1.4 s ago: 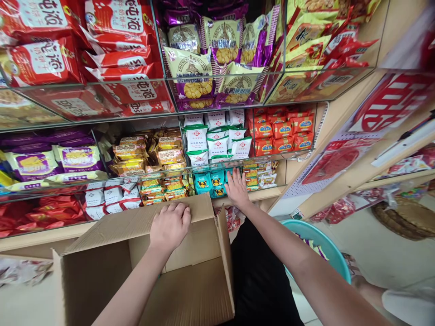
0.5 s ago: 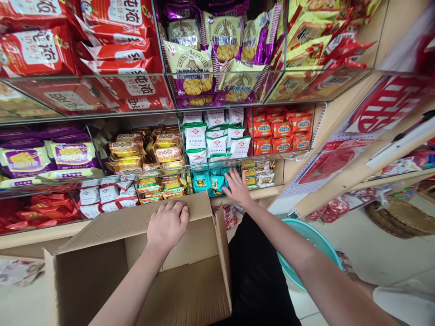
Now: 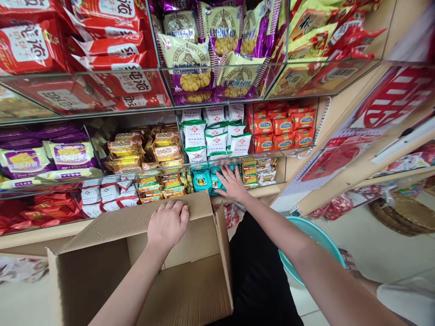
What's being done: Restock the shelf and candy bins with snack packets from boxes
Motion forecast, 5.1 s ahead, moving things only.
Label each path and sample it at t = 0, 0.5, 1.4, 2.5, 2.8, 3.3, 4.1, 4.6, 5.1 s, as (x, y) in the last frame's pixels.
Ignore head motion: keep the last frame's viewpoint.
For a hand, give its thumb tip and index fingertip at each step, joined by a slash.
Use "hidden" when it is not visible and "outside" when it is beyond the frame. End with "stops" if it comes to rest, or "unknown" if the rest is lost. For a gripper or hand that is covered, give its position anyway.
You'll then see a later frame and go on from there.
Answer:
left hand: (186, 206)/(185, 206) (186, 207)/(184, 207) (185, 206)/(185, 207) (215, 190)/(210, 183) (215, 190)/(212, 182) (212, 185)/(206, 171) (209, 171)/(203, 173) (203, 178)/(199, 171) (205, 180)/(201, 173)
right hand: (216, 188)/(216, 172) (220, 183)/(216, 171) (216, 178)/(220, 165) (213, 170)/(220, 161) (210, 173)/(216, 161) (210, 172)/(212, 164) (222, 177)/(219, 175) (217, 180)/(211, 172) (215, 178)/(209, 172)

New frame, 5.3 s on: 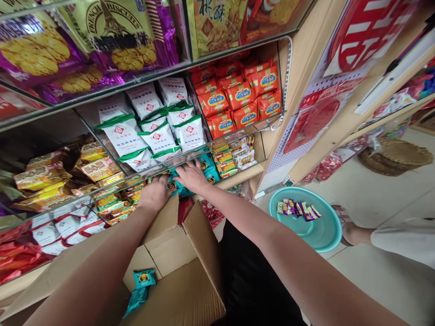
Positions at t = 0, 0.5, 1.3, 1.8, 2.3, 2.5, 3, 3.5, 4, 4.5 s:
left hand: (173, 186)/(168, 178) (178, 186)/(166, 171) (178, 192)/(171, 183) (176, 188)/(168, 177) (177, 188)/(169, 169) (178, 187)/(171, 169) (174, 188)/(168, 171) (163, 196)/(168, 184) (168, 187)/(167, 170) (171, 184)/(170, 166)
right hand: (175, 178)/(176, 172) (174, 174)/(168, 169) (185, 188)/(179, 173) (187, 188)/(180, 175) (194, 184)/(184, 177) (194, 186)/(184, 178) (192, 185)/(185, 176) (190, 179)/(178, 174) (183, 175)/(183, 163) (186, 175)/(186, 161)

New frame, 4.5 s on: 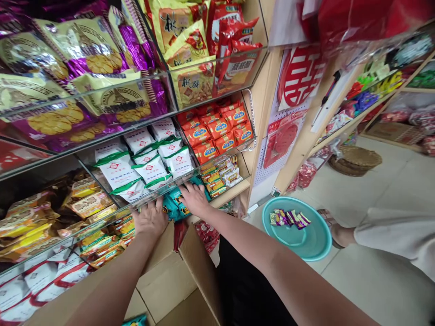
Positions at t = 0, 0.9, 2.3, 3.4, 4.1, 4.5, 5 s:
teal snack packet: (137, 321) (137, 321) hidden (166, 313) (176, 282) (211, 217) (197, 187)
left hand: (164, 211)/(163, 193) (163, 217)/(159, 206) outside outside (147, 303)/(159, 303) (142, 274)/(147, 262) (181, 215)/(179, 198)
right hand: (180, 200)/(178, 186) (184, 201)/(182, 190) (170, 250)/(167, 246) (159, 315)/(160, 314) (187, 280)/(181, 280) (208, 221)/(211, 213) (195, 191)/(191, 187)

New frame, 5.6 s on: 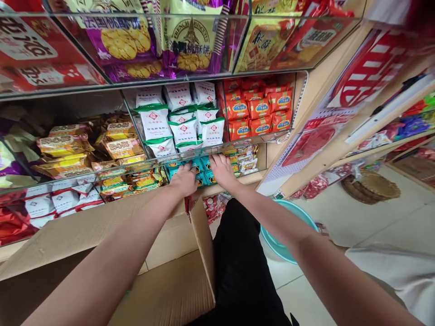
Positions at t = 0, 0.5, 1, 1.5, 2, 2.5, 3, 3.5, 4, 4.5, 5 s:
teal snack packet: (121, 289) (121, 289) (121, 289) (126, 287) (141, 274) (177, 257) (177, 270) (179, 269) (185, 272) (186, 268) (204, 223)
left hand: (199, 180)/(196, 169) (200, 180)/(202, 162) (205, 182)/(205, 170) (132, 293)/(124, 276) (133, 284)/(140, 273) (153, 287)/(147, 248) (147, 266)/(177, 255) (160, 269)/(166, 267) (165, 265)/(174, 261) (171, 259)/(176, 240) (174, 252)/(178, 233)
right hand: (213, 165)/(208, 156) (211, 168)/(203, 160) (212, 167)/(208, 159) (224, 221)/(221, 221) (219, 224)/(217, 224) (178, 265)/(185, 237) (180, 286)/(181, 273) (184, 263)/(187, 270) (197, 259)/(204, 274) (185, 278)/(184, 269) (208, 227)/(212, 218)

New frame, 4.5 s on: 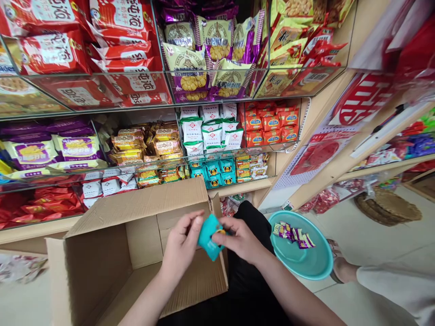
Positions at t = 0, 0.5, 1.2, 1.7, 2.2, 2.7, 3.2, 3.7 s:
open cardboard box: (141, 253) (141, 253) (145, 260) (143, 261) (143, 263) (141, 263) (141, 253) (153, 258)
teal snack packet: (211, 237) (224, 207) (225, 165) (223, 166) (226, 165) (224, 165) hidden hidden
left hand: (204, 223)/(205, 214) (204, 221)/(205, 211) (183, 195)/(186, 196) (183, 196)/(186, 196) (183, 196)/(186, 196) (182, 198)/(185, 194) (184, 195)/(186, 195) (181, 199)/(184, 198)
right hand: (214, 237)/(212, 233) (230, 207)/(231, 203) (213, 164)/(220, 161) (213, 166)/(216, 165) (218, 166)/(214, 162) (211, 176)/(213, 164) (209, 175)/(210, 164) (207, 176)/(206, 167)

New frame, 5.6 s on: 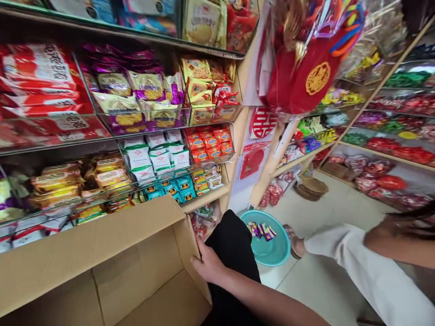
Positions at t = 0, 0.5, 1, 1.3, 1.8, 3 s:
open cardboard box: (112, 281) (136, 248) (149, 268) (145, 271) (133, 274) (140, 259)
right hand: (191, 261)/(189, 232) (218, 245)/(210, 217) (214, 252)/(203, 229) (206, 251)/(201, 224) (181, 187)/(177, 187) (177, 181)/(178, 185)

